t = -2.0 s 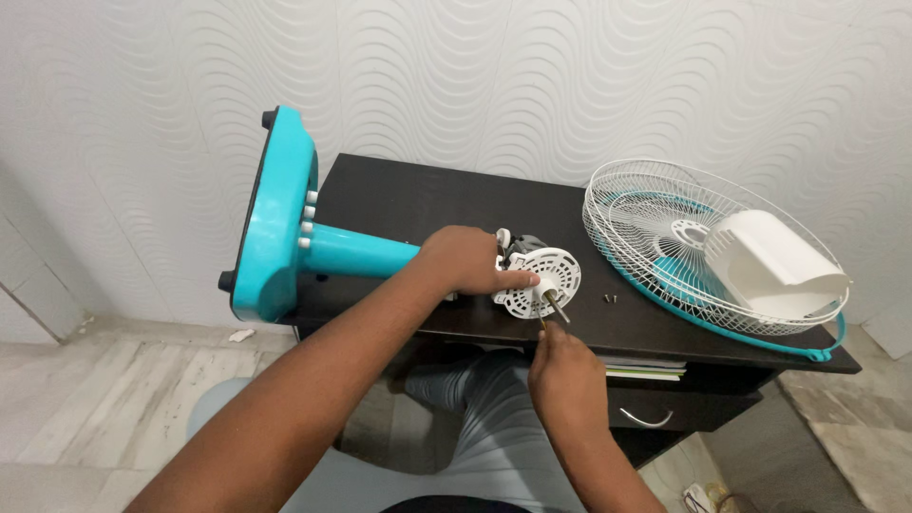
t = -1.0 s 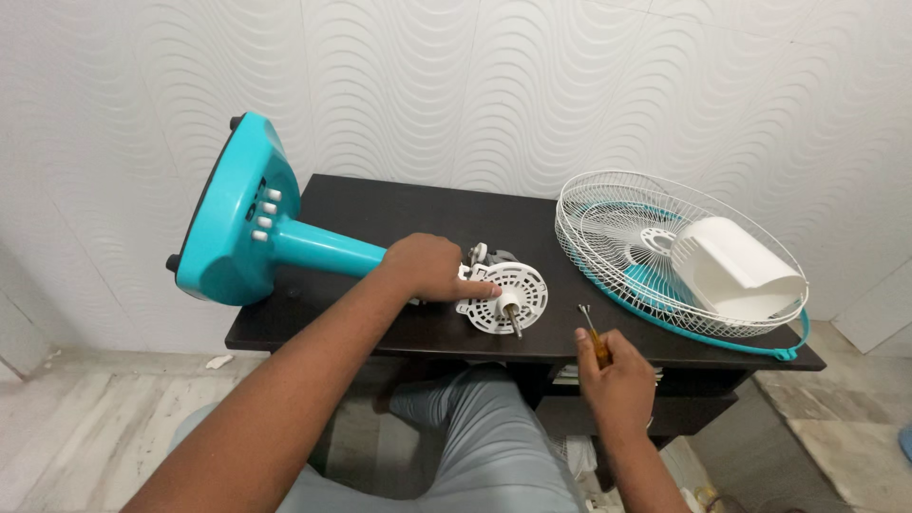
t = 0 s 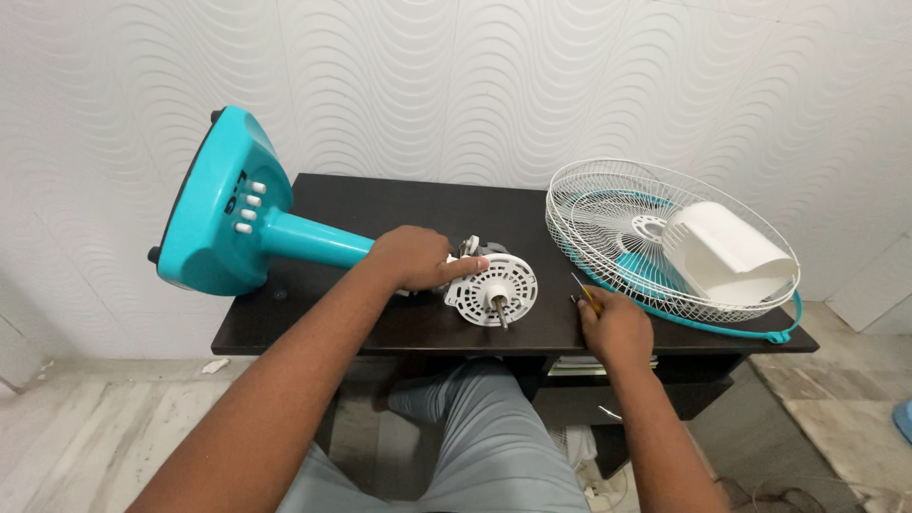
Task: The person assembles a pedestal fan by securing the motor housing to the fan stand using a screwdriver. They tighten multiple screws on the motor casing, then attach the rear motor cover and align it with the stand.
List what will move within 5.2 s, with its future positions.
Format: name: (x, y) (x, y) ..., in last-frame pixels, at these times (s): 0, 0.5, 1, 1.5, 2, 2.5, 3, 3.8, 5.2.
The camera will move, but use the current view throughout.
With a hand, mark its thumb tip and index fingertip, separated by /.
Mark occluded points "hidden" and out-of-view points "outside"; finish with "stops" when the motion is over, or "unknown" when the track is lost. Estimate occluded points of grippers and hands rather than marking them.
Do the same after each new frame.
yellow-handled screwdriver: (589, 298) (592, 296) (592, 300) (526, 286) (521, 282) (516, 282) (532, 269) (526, 275) (543, 304)
left hand: (485, 267)/(433, 278) (486, 272)/(431, 278) (487, 272)/(429, 283) (487, 273)/(430, 281) (488, 274)/(431, 280) (489, 275)/(430, 278) (487, 272)/(428, 282) (488, 270)/(432, 280) (490, 284)/(432, 278)
right hand: (581, 303)/(586, 288) (583, 304)/(595, 305) (577, 303)/(584, 305) (510, 289)/(516, 277) (506, 285)/(512, 276) (504, 288)/(517, 276) (513, 280)/(531, 271) (508, 283)/(521, 274) (537, 314)/(543, 295)

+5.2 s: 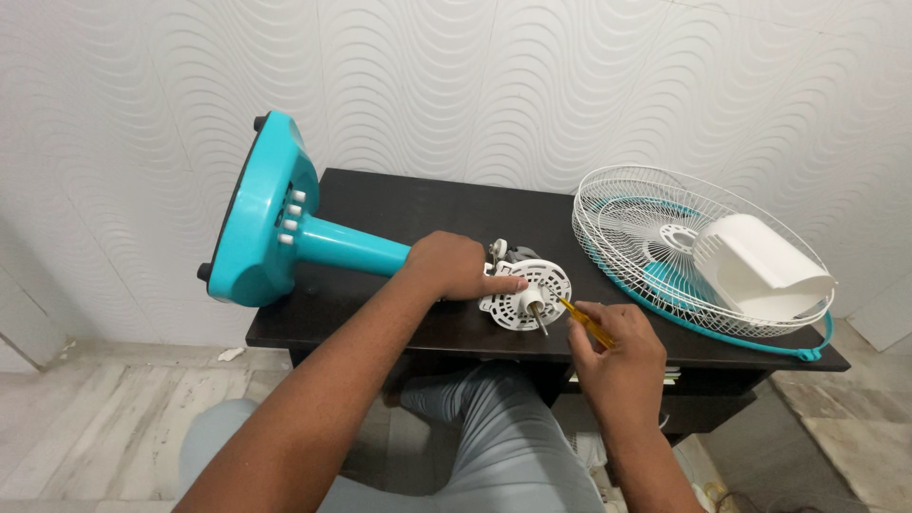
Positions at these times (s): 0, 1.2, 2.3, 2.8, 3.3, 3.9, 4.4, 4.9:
right hand: (572, 325)/(579, 305) (565, 323)/(585, 301) (581, 307)/(585, 331) (575, 323)/(588, 307) (572, 325)/(593, 309) (573, 326)/(590, 315) (579, 325)/(602, 312) (572, 318)/(595, 306)

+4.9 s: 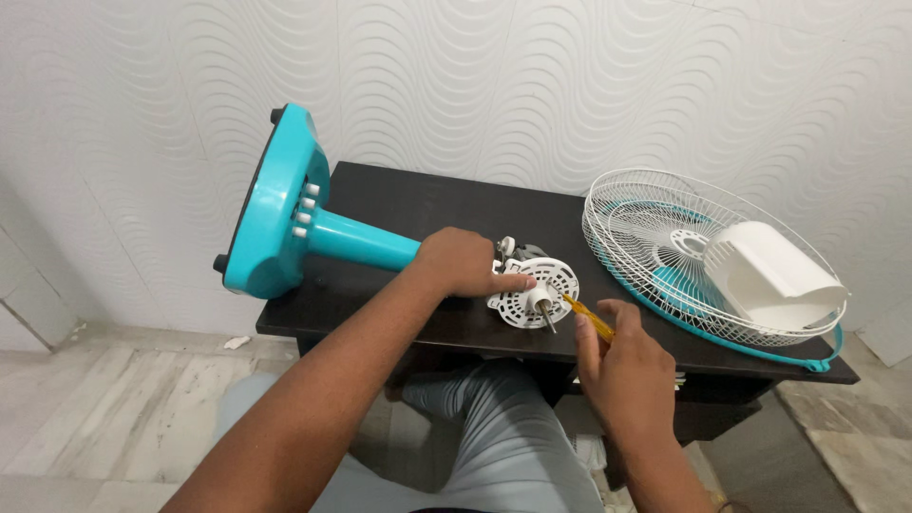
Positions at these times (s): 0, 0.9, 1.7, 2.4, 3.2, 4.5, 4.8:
right hand: (582, 320)/(605, 309) (592, 318)/(607, 318) (593, 322)/(612, 319) (584, 330)/(604, 316) (587, 318)/(603, 337) (591, 315)/(606, 336) (583, 321)/(598, 319)

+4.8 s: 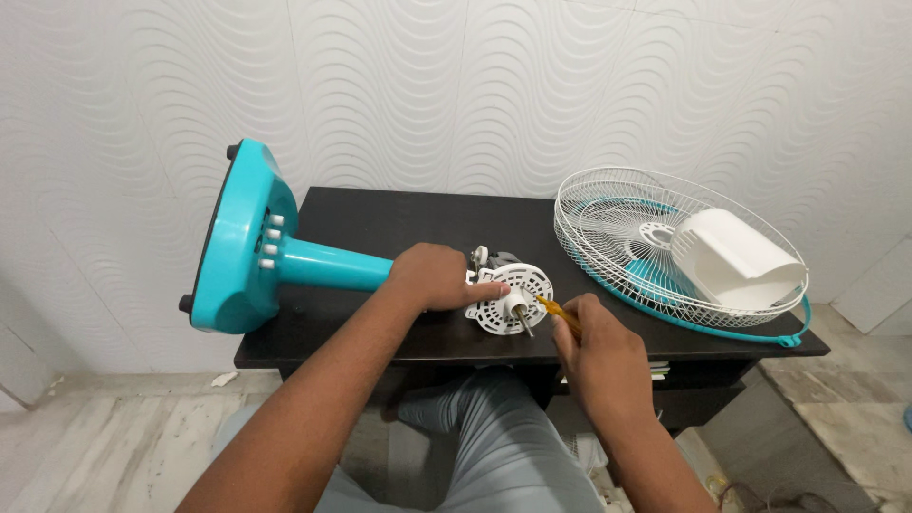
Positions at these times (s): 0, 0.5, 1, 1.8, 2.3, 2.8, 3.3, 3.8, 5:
yellow-handled screwdriver: (554, 309) (550, 311) (544, 306) (542, 302) (539, 301) (538, 297) (537, 299) (536, 301) (641, 315)
left hand: (507, 294)/(447, 291) (506, 293)/(446, 290) (504, 294)/(445, 291) (504, 299)/(443, 290) (502, 296)/(443, 289) (503, 294)/(442, 284) (504, 291)/(447, 284) (493, 326)/(447, 286) (490, 318)/(435, 289)
right hand: (554, 320)/(569, 316) (550, 326)/(562, 315) (549, 309)/(555, 315) (553, 303)/(536, 319) (543, 318)/(550, 304) (546, 300)/(532, 311) (539, 311)/(549, 309) (542, 297)/(539, 300) (616, 300)/(613, 317)

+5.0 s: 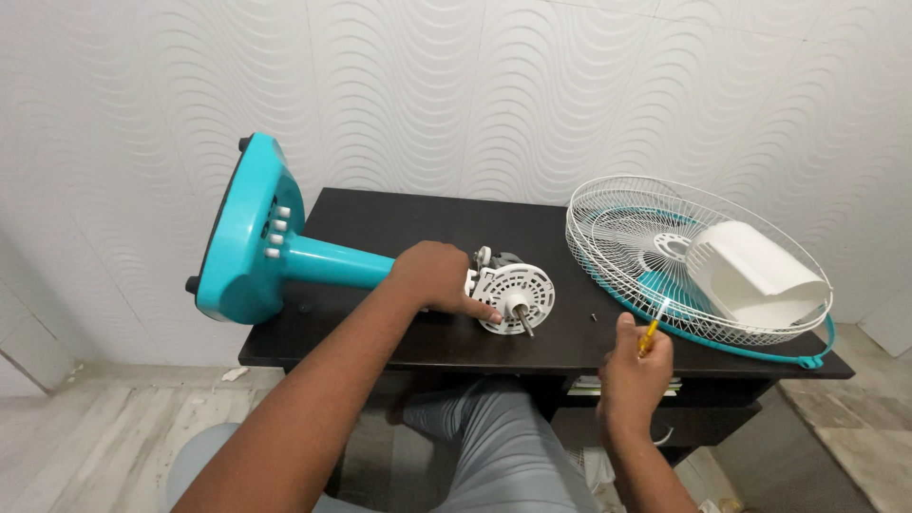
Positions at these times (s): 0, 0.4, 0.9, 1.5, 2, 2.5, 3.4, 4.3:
yellow-handled screwdriver: (650, 332) (612, 317) (605, 311) (614, 312) (616, 314) (616, 314) (605, 332) (532, 301)
small metal screw: (593, 316) hidden hidden hidden hidden hidden (568, 311) hidden
left hand: (495, 328)/(441, 296) (492, 326)/(442, 295) (489, 331)/(455, 299) (501, 316)/(452, 292) (484, 309)/(473, 280) (488, 293)/(474, 280) (493, 283)/(477, 282) (492, 282)/(467, 284)
right hand: (624, 315)/(621, 332) (593, 315)/(602, 307) (594, 320)/(600, 321) (599, 320)/(612, 323) (598, 320)/(610, 325) (597, 321)/(610, 327) (569, 322)/(578, 313) (500, 308)/(509, 298)

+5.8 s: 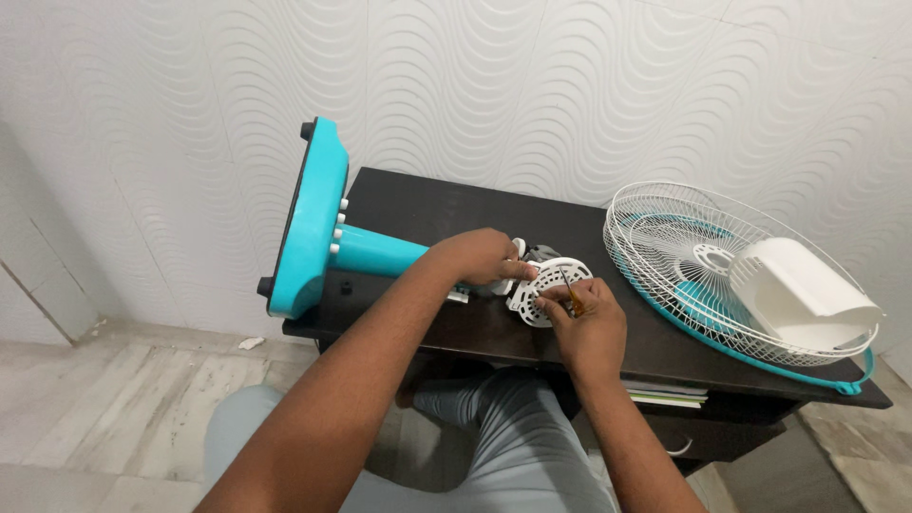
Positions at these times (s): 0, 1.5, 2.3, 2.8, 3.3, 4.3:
yellow-handled screwdriver: (574, 299) (563, 295) (573, 263) (574, 263) (628, 322) (590, 328)
left hand: (538, 278)/(504, 271) (539, 277)/(506, 275) (536, 276)/(505, 274) (535, 276)/(503, 276) (528, 277)/(495, 276) (471, 242)/(508, 236)
right hand: (538, 303)/(547, 296) (539, 300)/(551, 294) (537, 302)/(568, 255) (540, 302)/(568, 255) (605, 310)/(595, 313) (573, 310)/(570, 292)

